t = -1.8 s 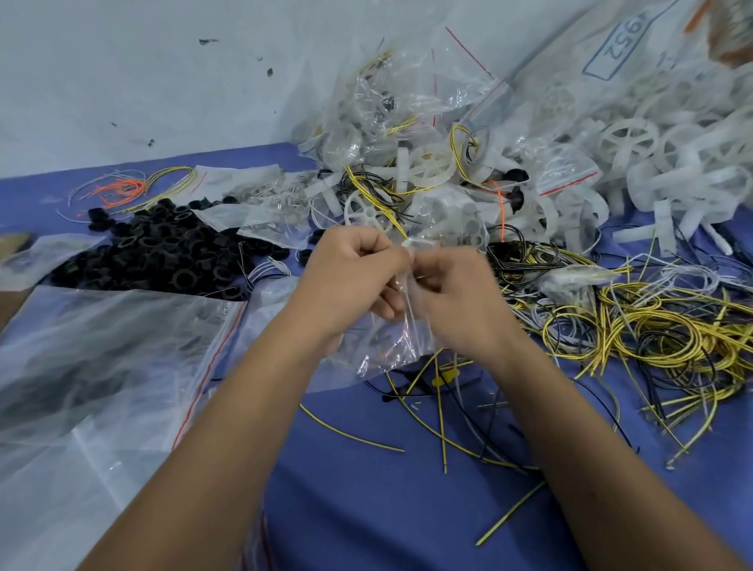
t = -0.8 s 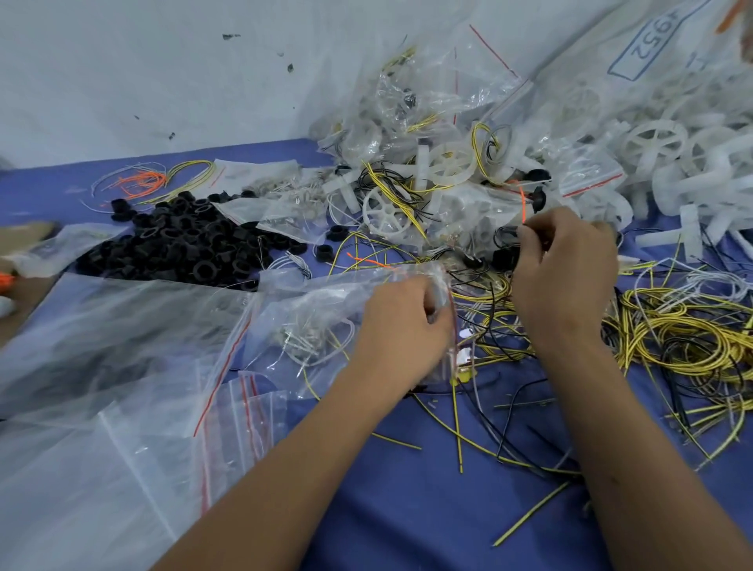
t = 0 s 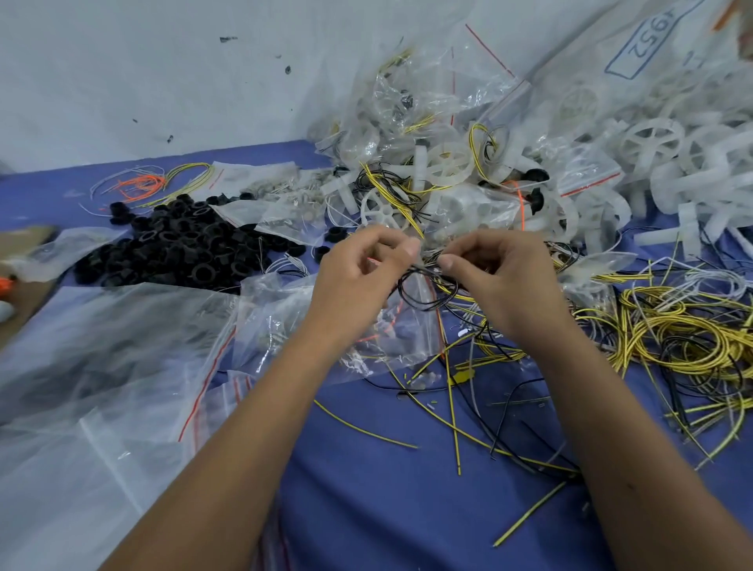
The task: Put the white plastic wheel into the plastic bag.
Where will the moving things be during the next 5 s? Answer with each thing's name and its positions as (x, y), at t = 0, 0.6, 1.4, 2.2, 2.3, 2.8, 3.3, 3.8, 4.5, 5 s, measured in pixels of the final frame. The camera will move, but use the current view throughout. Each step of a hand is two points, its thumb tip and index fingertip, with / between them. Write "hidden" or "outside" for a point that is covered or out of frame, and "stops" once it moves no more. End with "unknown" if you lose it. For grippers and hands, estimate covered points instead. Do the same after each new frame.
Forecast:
clear zip bag: (329, 327) (324, 325) (314, 324) (323, 326) (321, 326) (318, 325) (317, 328) (327, 324) (363, 332) (363, 334)
coiled black wire: (426, 283) (455, 259) (446, 274) (421, 285) (421, 289) (415, 313) hidden hidden hidden hidden
white wire: hidden hidden hidden hidden hidden hidden hidden hidden (510, 429) (557, 423)
left hand: (414, 242)/(416, 251) (447, 288)/(396, 283) (383, 260)/(380, 274) (416, 291)/(411, 281) (414, 302)/(412, 287) (397, 302)/(396, 293) (402, 268)/(401, 272) (413, 268)/(411, 272) (460, 283)/(445, 289) (457, 291)/(444, 301)
right hand: (440, 260)/(442, 264) (475, 241)/(484, 234) (468, 259)/(466, 260) (421, 300)/(420, 294) (422, 301)/(419, 297) (466, 268)/(469, 268) (409, 314)/(418, 309) (423, 300)/(428, 302) (562, 303)/(555, 301) (586, 333)/(583, 327)

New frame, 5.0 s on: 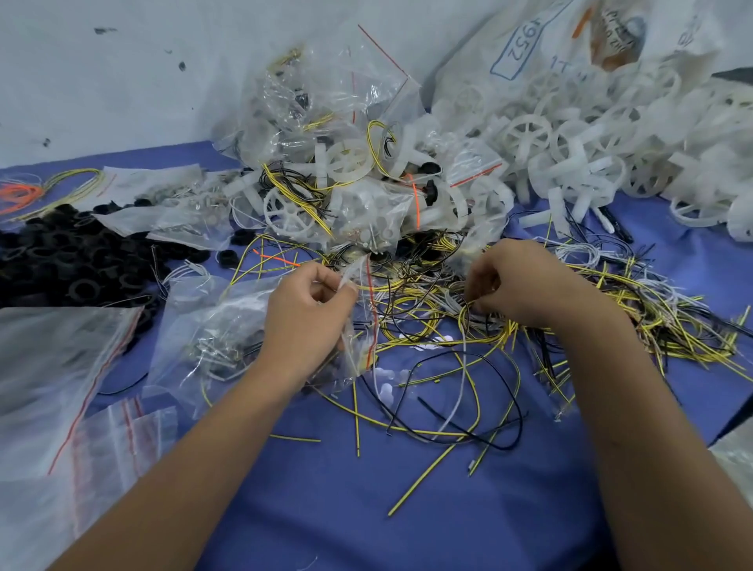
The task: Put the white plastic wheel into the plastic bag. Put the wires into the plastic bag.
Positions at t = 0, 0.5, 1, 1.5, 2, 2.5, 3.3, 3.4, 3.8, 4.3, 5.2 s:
clear zip bag: (259, 336) (257, 335) (260, 338) (260, 338) (260, 338) (260, 338) (260, 338) (260, 338) (260, 338) (251, 337) (238, 335)
coiled yellow wire: hidden hidden hidden hidden hidden (455, 286) (464, 289) (496, 278) (622, 60) (393, 193) (370, 296)
white wire: (453, 394) (452, 347) (460, 370) (466, 382) (449, 387) (444, 387) (441, 385) (423, 378) (453, 389) hidden hidden
left hand: (354, 284)/(345, 294) (339, 280)/(333, 280) (412, 285)/(398, 273) (442, 289)/(436, 293) (446, 308)/(434, 288) (437, 296)/(431, 286) (431, 301)/(433, 294) (432, 302)/(433, 298) (466, 305)/(464, 308) (345, 289)/(323, 271) (310, 266)/(299, 272)
right hand: (476, 310)/(469, 305) (460, 234)/(459, 228) (438, 272)/(436, 268) (505, 242)/(517, 268) (479, 299)/(496, 308) (463, 288)/(477, 297) (474, 281)/(501, 268) (494, 269)/(511, 262) (633, 70)/(598, 93) (386, 203)/(379, 207) (365, 277)/(362, 276)

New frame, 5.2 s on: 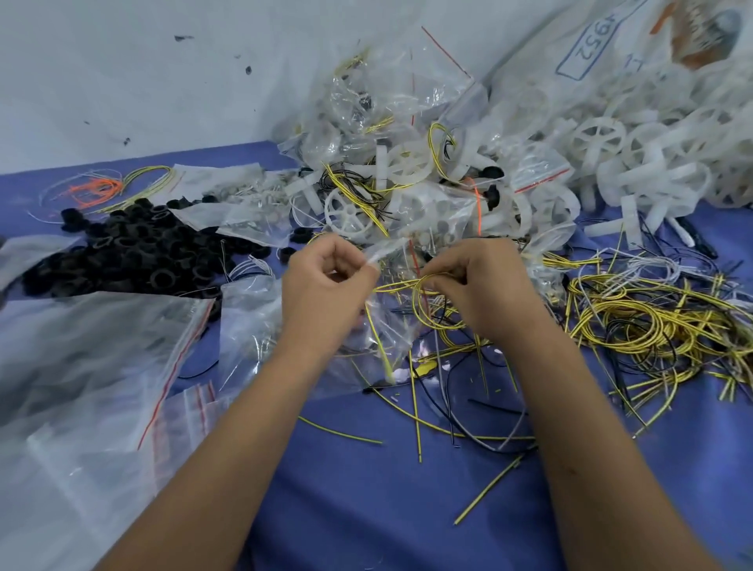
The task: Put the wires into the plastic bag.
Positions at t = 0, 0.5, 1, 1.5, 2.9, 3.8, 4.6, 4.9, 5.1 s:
clear zip bag: (308, 332) (307, 337) (305, 333) (307, 333) (313, 327) (323, 327) (322, 331) (321, 333) (331, 330)
coiled yellow wire: (429, 300) (417, 326) (397, 331) hidden (308, 322) (322, 322) (311, 332) (306, 334) (314, 335)
left hand: (374, 267)/(364, 273) (397, 291)/(386, 296) (392, 268)/(384, 280) (395, 261)/(384, 276) (414, 253)/(401, 268) (256, 233)/(274, 260) (286, 281)/(290, 290) (281, 280)/(288, 276) (287, 271)/(291, 254)
right hand: (425, 281)/(423, 280) (399, 279)/(393, 285) (411, 307)/(385, 311) (391, 316)/(373, 319) (386, 322)/(356, 296) (365, 312)/(361, 300) (364, 332)/(361, 325) (357, 316)/(352, 311) (401, 261)/(401, 280)

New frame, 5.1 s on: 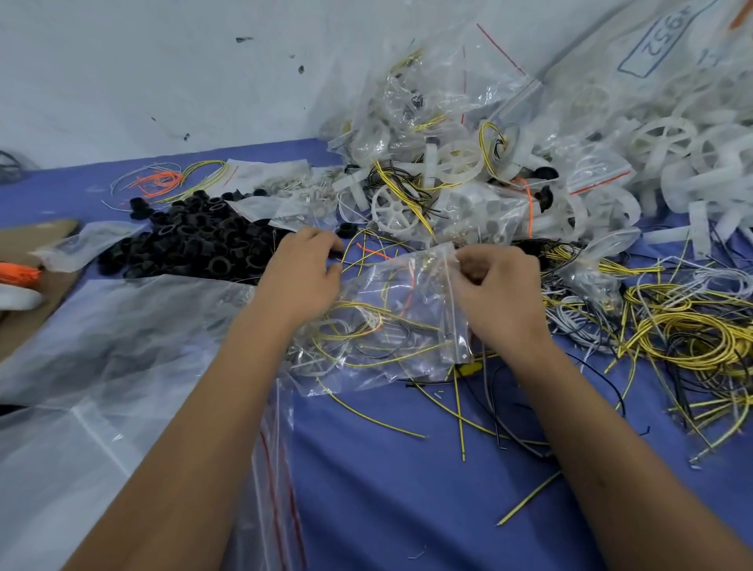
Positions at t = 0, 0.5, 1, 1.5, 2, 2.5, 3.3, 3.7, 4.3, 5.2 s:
clear zip bag: (376, 324) (382, 327) (365, 332) (365, 329) (370, 326) (373, 321) (361, 325) (359, 332) stops
coiled yellow wire: (359, 327) (361, 331) (385, 339) (348, 329) (394, 333) (396, 334) (332, 323) (348, 326) (329, 320) (330, 320)
red-striped zip bag of small parts: (476, 217) (476, 217) (476, 217) (476, 217) (476, 217) (476, 217) (476, 217) (476, 217) (476, 217) (510, 238)
left hand: (334, 264)/(339, 248) (337, 273)/(341, 253) (443, 237)/(434, 247) (413, 278)/(442, 272) (419, 255)/(430, 249) (419, 251)/(429, 244) (429, 268)/(437, 249) (439, 312)/(457, 288) (431, 289)/(427, 292) (426, 297)/(446, 284)
right hand: (450, 259)/(448, 279) (461, 245)/(454, 272) (428, 273)/(430, 227) (471, 250)/(476, 243) (444, 279)/(432, 277) (423, 293)/(412, 308) (462, 272)/(439, 275) (484, 256)/(467, 248) (467, 255)/(489, 195) (489, 254)/(496, 227)

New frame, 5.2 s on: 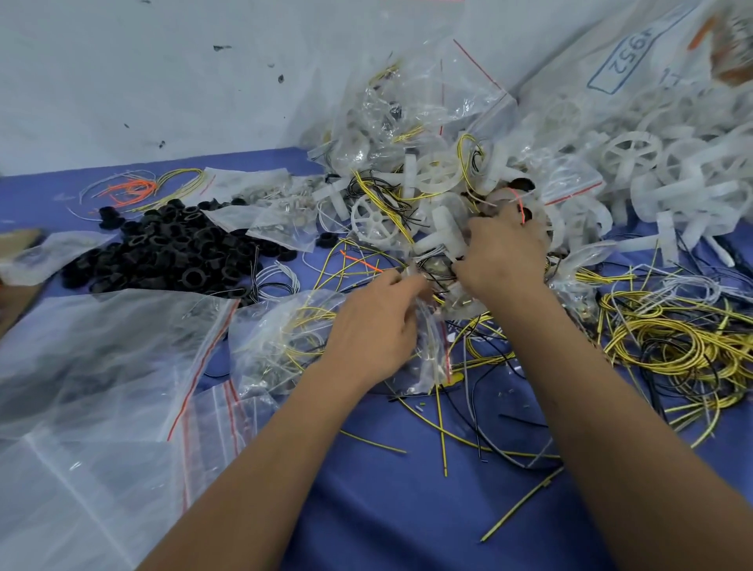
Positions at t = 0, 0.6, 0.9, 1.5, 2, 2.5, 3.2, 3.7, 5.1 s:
clear zip bag: (335, 341) (335, 343) (333, 337) (345, 334) (345, 333) (340, 331) (345, 312) (321, 320) (348, 313)
coiled yellow wire: (308, 332) (305, 331) (296, 332) (322, 340) (345, 348) (340, 343) hidden hidden (318, 354)
white plastic wheel: hidden hidden (429, 209) (409, 297) (390, 322) (378, 323) (359, 327) hidden (338, 325)
red-striped zip bag of small parts: (488, 247) (490, 271) (538, 250) (538, 250) (537, 273) (540, 276) (542, 274) (550, 269) (571, 292)
left hand: (407, 307)/(427, 293) (395, 299)/(405, 295) (378, 268)/(387, 261) (384, 245)/(390, 240) (404, 250)/(410, 242) (399, 244)/(403, 236) (383, 210)/(382, 211) (394, 235)/(398, 238) (368, 235)/(379, 216)
right hand: (469, 263)/(475, 236) (469, 204)/(486, 191) (462, 212)/(446, 211) (415, 245)/(429, 298) (400, 285)/(405, 287) (402, 278)/(413, 284) (397, 248)/(381, 292) (404, 265)/(410, 293) (425, 261)/(422, 254)

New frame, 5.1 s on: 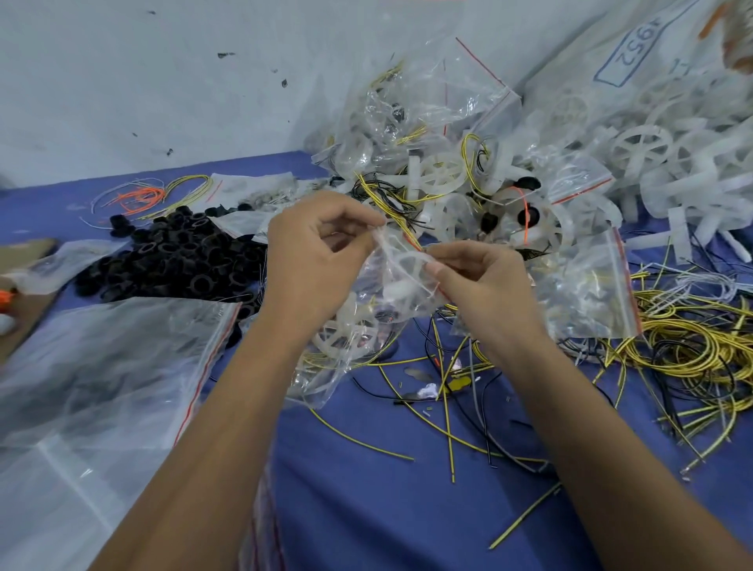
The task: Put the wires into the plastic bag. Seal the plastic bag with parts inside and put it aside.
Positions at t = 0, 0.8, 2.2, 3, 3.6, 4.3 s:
clear zip bag: (353, 318) (351, 325) (359, 370) (405, 410) (411, 418) (415, 423)
coiled yellow wire: (324, 359) hidden (351, 400) (370, 434) (390, 436) (385, 429)
white plastic wheel: (344, 330) (360, 354) (372, 382) (411, 440) (431, 423) (424, 416)
white plastic wheel: (406, 283) hidden (382, 328) (421, 383) (419, 349) (416, 354)
left hand: (371, 240)/(381, 220) (427, 253)/(445, 240) (352, 278)/(340, 308) (402, 303)/(399, 317) (350, 268)/(333, 276) (418, 313)/(416, 306)
right hand: (430, 264)/(427, 257) (401, 294)/(410, 304) (437, 249)/(430, 271) (458, 237)/(453, 264) (435, 260)/(447, 258) (421, 272)/(430, 256)

